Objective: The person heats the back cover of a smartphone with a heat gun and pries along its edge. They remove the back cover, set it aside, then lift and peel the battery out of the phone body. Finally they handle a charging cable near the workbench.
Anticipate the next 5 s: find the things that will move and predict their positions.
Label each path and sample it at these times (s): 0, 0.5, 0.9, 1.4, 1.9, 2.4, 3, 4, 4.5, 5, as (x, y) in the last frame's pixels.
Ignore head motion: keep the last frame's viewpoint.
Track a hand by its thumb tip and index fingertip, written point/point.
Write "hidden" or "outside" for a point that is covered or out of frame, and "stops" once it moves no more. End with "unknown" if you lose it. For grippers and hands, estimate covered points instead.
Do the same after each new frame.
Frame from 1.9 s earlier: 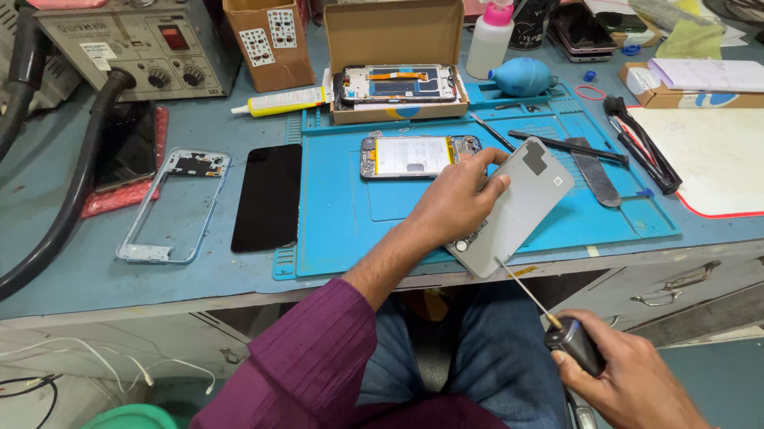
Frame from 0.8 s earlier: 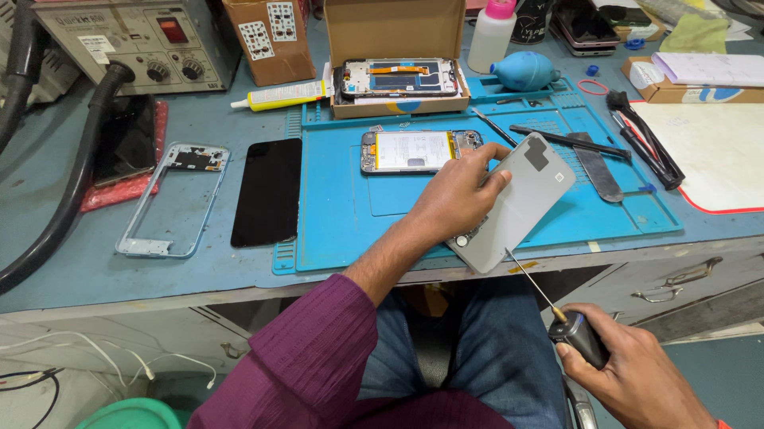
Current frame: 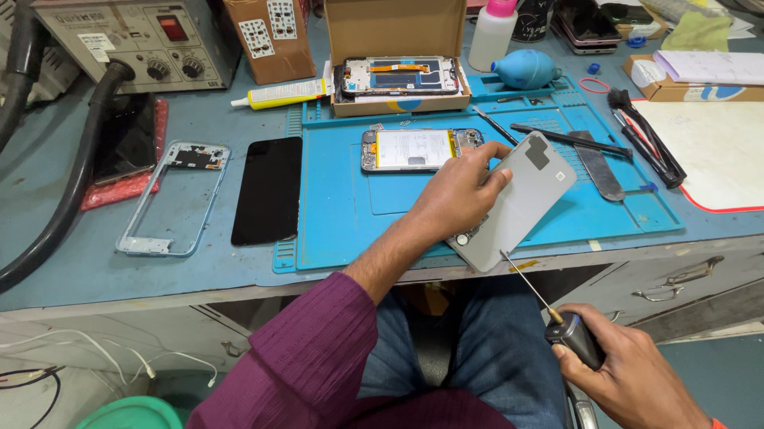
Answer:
grey phone back cover: (512, 203) (513, 200) (504, 207) (499, 215) (499, 215) (499, 215) (499, 215) (526, 188) (533, 192) (537, 193)
black rotary tool with long metal tip: (578, 341) (577, 345) (602, 348) (605, 403) (637, 305) (559, 244) (566, 240) (634, 323) (636, 326) (648, 329)
left hand: (508, 172)/(508, 156) (508, 171)/(509, 146) (551, 247)/(550, 220) (470, 374)/(440, 363) (407, 247)/(410, 237) (398, 200)/(410, 191) (369, 188)/(388, 180) (549, 176)/(539, 106) (546, 185)/(536, 120) (553, 188)/(543, 121)
right hand: (557, 348)/(562, 318) (556, 352)/(559, 317) (566, 369)/(581, 320) (612, 418)/(582, 372) (601, 323)/(606, 277) (525, 257)/(537, 215) (530, 243)/(538, 202) (611, 332)/(614, 292) (608, 338)/(618, 298) (620, 336)/(625, 304)

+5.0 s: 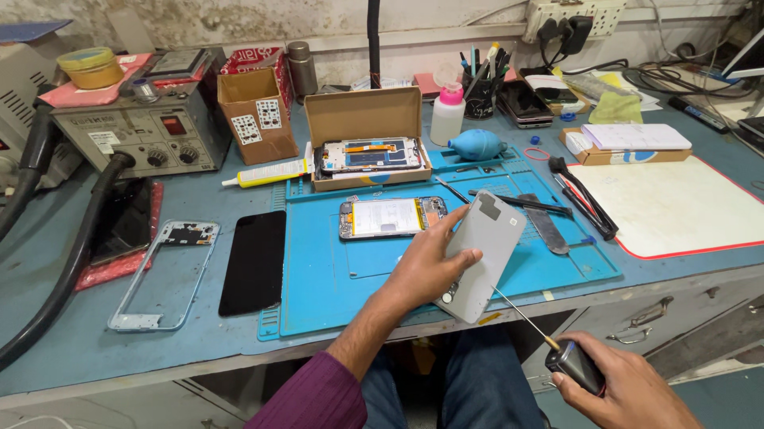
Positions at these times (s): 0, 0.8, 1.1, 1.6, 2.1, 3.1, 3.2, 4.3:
black rotary tool with long metal tip: (578, 368) (580, 369) (576, 369) (576, 371) (572, 376) (571, 379) (568, 382) (548, 396)
right hand: (555, 377)/(561, 347) (559, 377)/(562, 347) (554, 377)/(563, 350) (554, 380)/(564, 350) (554, 387)/(558, 353) (547, 389)/(556, 357) (548, 393)/(552, 357) (527, 405)/(532, 369)

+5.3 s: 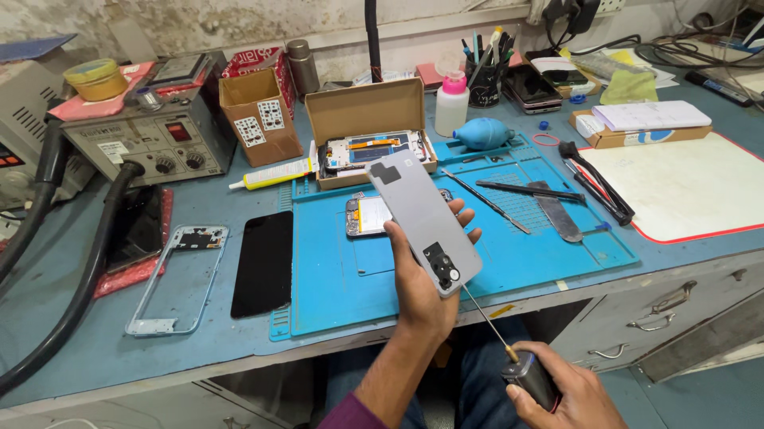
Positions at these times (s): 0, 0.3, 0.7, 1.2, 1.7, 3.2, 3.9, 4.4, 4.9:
grey phone back cover: (423, 223) (410, 223) (396, 226) (405, 227) (457, 255) (450, 271) stops
black rotary tool with long metal tip: (534, 380) (528, 385) (526, 391) (526, 384) (593, 364) (535, 367) (581, 359) (616, 354) (619, 325)
left hand: (383, 226)/(439, 195) (376, 238)/(420, 194) (381, 256)/(382, 205) (403, 261)/(383, 211) (401, 244)/(373, 208) (438, 350)/(443, 322) (394, 401)/(401, 400) (326, 319)/(329, 310) (350, 268)/(350, 261)
right hand: (508, 388)/(516, 343) (502, 393)/(510, 346) (501, 401)/(505, 349) (504, 398)/(506, 352) (575, 365)/(574, 330) (533, 380)/(507, 344) (574, 397)/(549, 349) (591, 383)/(574, 328) (586, 337)/(595, 308)

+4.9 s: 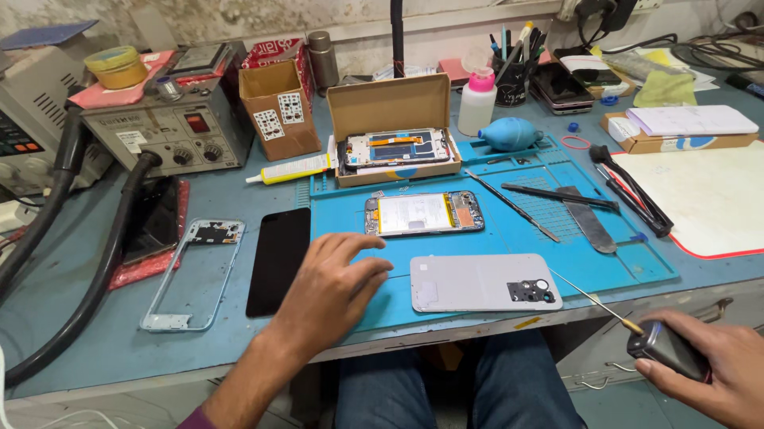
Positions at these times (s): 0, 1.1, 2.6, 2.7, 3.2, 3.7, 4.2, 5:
grey phone back cover: (485, 282) (486, 287) (502, 279) (503, 280) stops
black rotary tool with long metal tip: (671, 352) (648, 412) (598, 409) (594, 412) (576, 420) stops
left hand: (383, 280)/(382, 271) (448, 333)/(460, 256) (486, 328)/(475, 263) (482, 341)/(474, 268) (464, 347)/(466, 268) (469, 348)/(466, 281) stops
right hand: (633, 363)/(642, 330) (622, 419)/(632, 379) (575, 418)/(583, 378) (571, 421)/(577, 378) outside/(560, 384) outside/(558, 388) stops

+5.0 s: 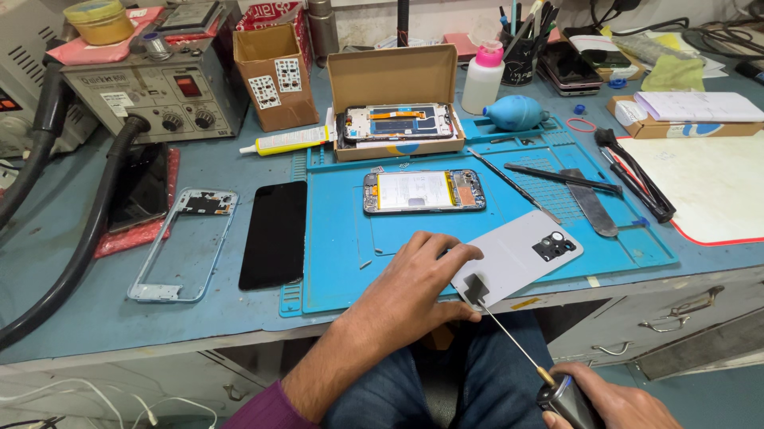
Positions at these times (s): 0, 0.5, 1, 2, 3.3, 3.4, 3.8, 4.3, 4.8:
black rotary tool with long metal tip: (572, 404) (570, 403) (570, 404) outside (619, 404) (617, 407) (610, 397) (602, 394) (597, 395)
left hand: (478, 326)/(476, 257) (478, 326)/(476, 258) (479, 325)/(475, 257) outside (461, 305)/(466, 262) (475, 315)/(477, 270) (476, 318)/(477, 266) (479, 319)/(478, 256) (479, 319)/(476, 256)
right hand: (547, 414)/(555, 370) (545, 413)/(555, 372) (545, 416)/(555, 373) outside (588, 414)/(591, 368) (586, 416)/(590, 370) (578, 406)/(587, 365) (573, 404)/(583, 361) (566, 405)/(575, 362)

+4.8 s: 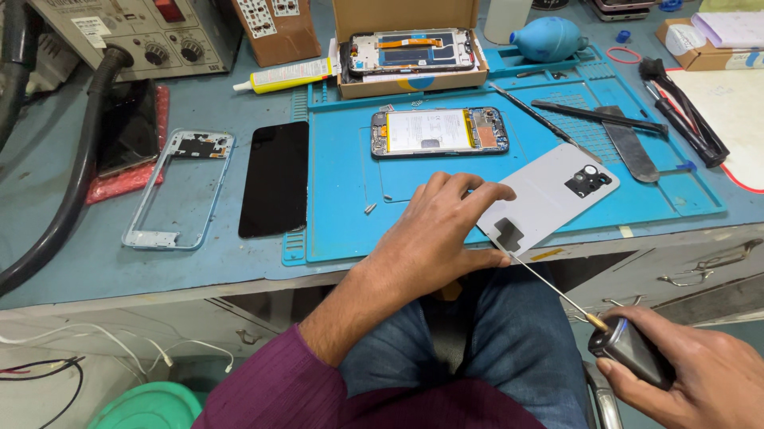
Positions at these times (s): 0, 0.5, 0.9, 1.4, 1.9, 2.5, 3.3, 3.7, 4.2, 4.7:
grey phone back cover: (546, 200) (547, 201) (541, 200) (533, 199) (537, 199) (587, 206) (552, 153) (541, 174) (529, 182) (518, 187)
black rotary tool with long metal tip: (634, 353) (619, 340) (609, 319) (607, 322) (639, 307) (659, 307) (659, 284) (660, 325) (657, 355) (652, 362)
left hand: (508, 269)/(508, 195) (507, 271)/(510, 195) (507, 272)/(506, 189) (504, 269)/(505, 187) (512, 272)/(508, 181) (529, 274)/(553, 233) (561, 256)/(581, 241) (539, 269)/(552, 257) (531, 267)/(526, 259) (522, 269)/(518, 258)
right hand: (597, 362)/(609, 317) (584, 351)/(597, 310) (577, 332)/(592, 295) (579, 335)/(592, 297) (597, 314)/(615, 279) (652, 262)/(623, 254) (658, 279)/(646, 246) (628, 321)/(632, 292) (626, 362)/(638, 322) (624, 367)/(632, 324)

